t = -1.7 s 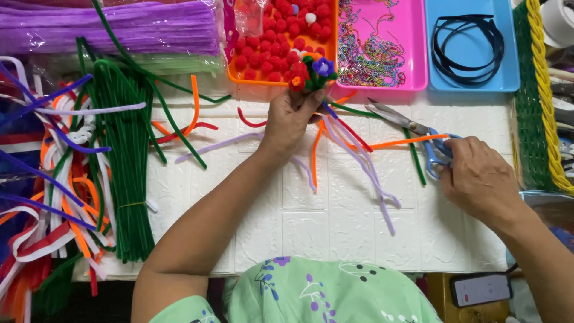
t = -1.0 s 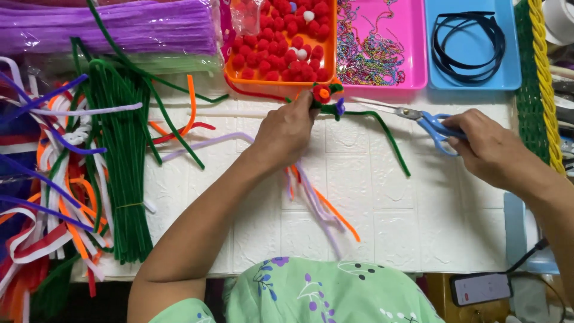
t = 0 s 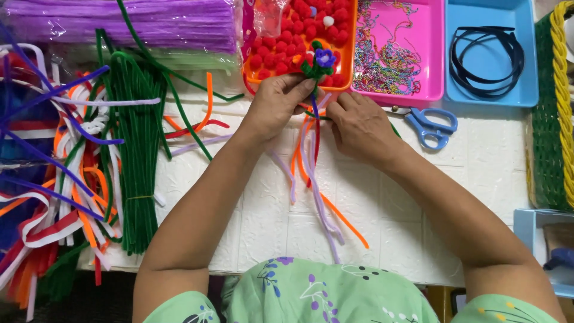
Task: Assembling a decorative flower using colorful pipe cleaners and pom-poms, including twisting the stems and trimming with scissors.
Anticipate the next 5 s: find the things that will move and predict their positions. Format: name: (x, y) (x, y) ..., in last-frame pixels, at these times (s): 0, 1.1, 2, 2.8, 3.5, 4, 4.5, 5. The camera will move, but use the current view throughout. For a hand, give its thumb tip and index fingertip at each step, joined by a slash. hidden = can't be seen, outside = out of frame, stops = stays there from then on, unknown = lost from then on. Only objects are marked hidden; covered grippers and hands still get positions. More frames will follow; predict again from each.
pipe cleaner flower bouquet: (316, 65) (312, 51) (322, 68) (327, 64) (326, 57) (334, 54) (339, 60) (323, 60)
bent green pipe cleaner: (395, 130) (445, 98) (432, 105) (423, 102) (417, 106) (412, 86) (419, 90) (430, 98)
left hand: (317, 82)/(321, 83) (318, 70)/(316, 65) (319, 89)/(327, 75) (328, 89)/(328, 71) (330, 82)/(324, 66) (337, 94)/(338, 71) (342, 91)/(343, 75) (338, 91)/(338, 81)
right hand: (330, 124)/(334, 116) (362, 89)/(359, 91) (346, 92)/(341, 85) (345, 93)/(338, 88) (334, 90)/(337, 89) (346, 90)/(345, 90) (345, 94)/(346, 92) (358, 94)/(349, 93)

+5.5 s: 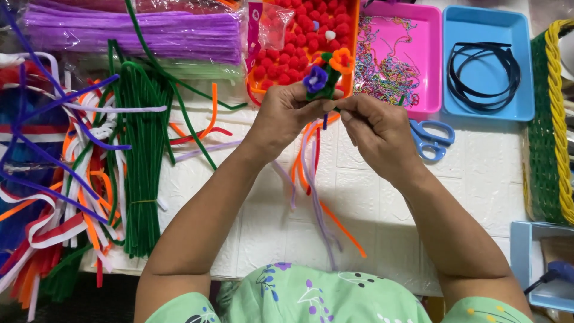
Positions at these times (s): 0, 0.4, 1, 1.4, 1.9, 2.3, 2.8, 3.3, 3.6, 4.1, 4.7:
pipe cleaner flower bouquet: (327, 74) (331, 87) (325, 84) (322, 89) (325, 81) (323, 72) (324, 71) (323, 76) (326, 76) stops
bent green pipe cleaner: (401, 101) (417, 118) (419, 114) (418, 116) (417, 112) (407, 115) (409, 105) (408, 104) (410, 101) (405, 102) (403, 101)
left hand: (341, 103)/(342, 95) (335, 103)/(331, 101) (331, 97)/(319, 102) (328, 97)/(326, 98) (331, 99)/(335, 97) (330, 101)/(323, 96) (341, 102)/(342, 92) (331, 102)/(334, 96) (333, 102)/(338, 95) (337, 99)/(334, 87) (332, 97)/(336, 95)
right hand: (345, 113)/(332, 111) (346, 110)/(342, 107) (345, 111)/(340, 112) (345, 111)/(341, 111) (350, 107)/(345, 107) (337, 115)/(331, 115) (347, 107)/(338, 108) (344, 108)/(336, 108) (347, 108)/(338, 109) (341, 112)/(332, 110) (343, 110)/(336, 107)

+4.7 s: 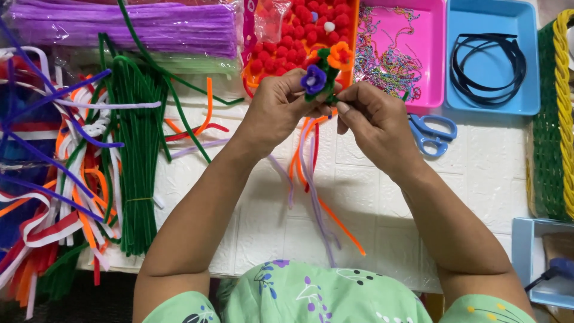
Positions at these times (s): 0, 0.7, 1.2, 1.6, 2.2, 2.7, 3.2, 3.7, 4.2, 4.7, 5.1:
bent green pipe cleaner: (404, 96) (394, 101) (395, 94) (392, 94) (390, 94) (387, 93) (385, 93) hidden hidden hidden hidden
left hand: (331, 92)/(335, 90) (323, 91)/(322, 91) (330, 97)/(331, 88) (334, 96)/(328, 93) (327, 95)/(325, 88) (337, 90)/(341, 93) (329, 97)/(326, 92) (338, 100)/(331, 93) (335, 102)/(334, 93) (338, 99)/(335, 90) (333, 102)/(332, 95)

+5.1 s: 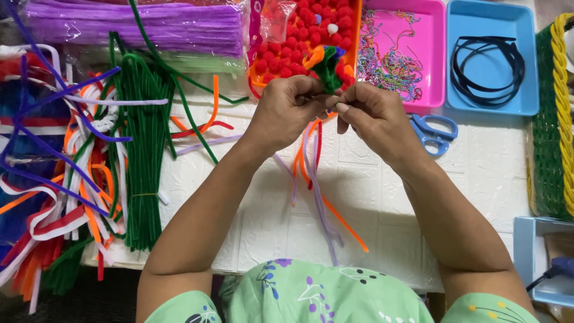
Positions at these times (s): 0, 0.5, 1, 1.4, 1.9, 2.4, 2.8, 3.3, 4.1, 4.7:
pipe cleaner flower bouquet: (326, 68) (336, 77) (319, 99) (301, 106) (271, 85) (318, 103) (337, 113) (349, 116) (358, 122) (357, 120)
blue-handled scissors: (422, 127) (422, 127) (425, 129) (412, 123) (445, 167) (397, 191) (374, 167) (378, 163) (383, 180) (378, 174)
bent green pipe cleaner: hidden hidden (417, 134) (406, 100) (357, 46) (448, 58) (464, 71) (480, 59) (475, 91) (415, 104)
short dark blue pipe cleaner piece: hidden (334, 120) (339, 132) (332, 131) (311, 100) (366, 123) (387, 134) (397, 138) (397, 147) (349, 31)
left hand: (337, 100)/(336, 93) (347, 108)/(342, 105) (337, 126)/(334, 119) (318, 124)/(321, 118) (294, 95)/(292, 87) (343, 117)/(346, 111) (366, 128)/(363, 125) (379, 130)/(375, 128) (385, 140)/(380, 138) (382, 139)/(375, 141)
right hand: (337, 107)/(332, 108) (354, 108)/(352, 105) (439, 138)/(434, 121) (432, 145)/(437, 132) (474, 200)/(467, 183) (403, 237)/(392, 228) (369, 213)/(360, 191) (365, 210)/(356, 182) (367, 218)/(365, 213) (363, 212)/(361, 202)

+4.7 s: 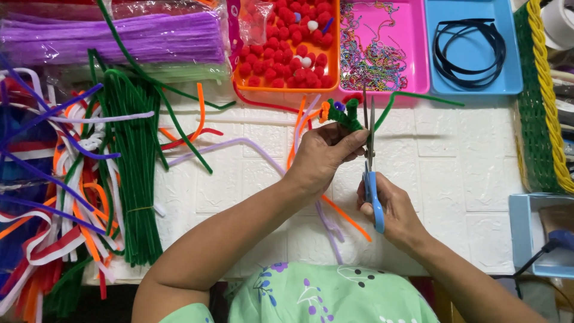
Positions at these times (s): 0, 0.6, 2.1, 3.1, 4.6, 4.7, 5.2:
pipe cleaner flower bouquet: (343, 114) (336, 110) (302, 93) (303, 98) (325, 101) (327, 98) (347, 107)
blue-handled scissors: (370, 166) (367, 164) (377, 136) (370, 138) stops
bent green pipe cleaner: (396, 93) (430, 109) stops
left hand: (370, 131)/(364, 133) (360, 125)/(357, 127) (315, 112)/(318, 105) (308, 113)/(301, 113) (328, 122)/(334, 105) (330, 114)/(333, 96) (343, 118)/(346, 109)
right hand: (358, 205)/(356, 195) (355, 203)/(353, 198) (389, 167)/(406, 148) (330, 31)/(335, 21) (341, 109)/(344, 103) (345, 107)/(348, 101) (351, 107)/(347, 97)

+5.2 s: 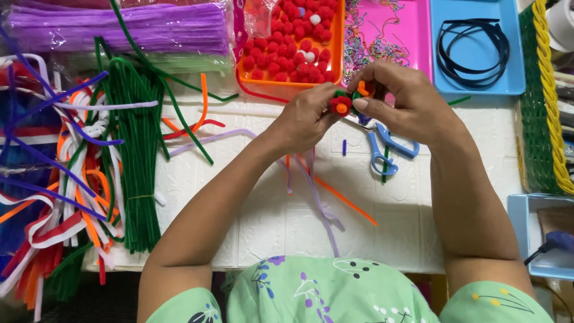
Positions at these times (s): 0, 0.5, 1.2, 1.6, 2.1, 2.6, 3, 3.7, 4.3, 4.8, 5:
pipe cleaner flower bouquet: (352, 100) (347, 107) (340, 98) (343, 101) (349, 96) (336, 84) (336, 85) (328, 77) (317, 115) (325, 119) (334, 120)
short dark blue pipe cleaner piece: (344, 147) (344, 147) (344, 147) (344, 147) (344, 147) (344, 147) (344, 147) (344, 147) (398, 154) (443, 160) (461, 162)
left hand: (347, 112)/(350, 103) (336, 114)/(349, 100) (334, 106)/(351, 95) (341, 117)/(347, 118) (339, 114)/(341, 115) (337, 99)/(344, 88) (333, 97)/(341, 102) (329, 92)/(334, 96) (312, 131)/(315, 134) (323, 131)/(326, 136) (332, 135)/(334, 136)
right hand: (355, 100)/(352, 90) (372, 79)/(355, 70) (388, 86)/(384, 88) (355, 102)/(338, 91) (349, 96)/(346, 84) (373, 67)/(350, 73) (349, 85)/(347, 83) (365, 118)/(368, 101) (341, 153)/(346, 147) (436, 142)/(433, 138) (471, 144)/(480, 141)

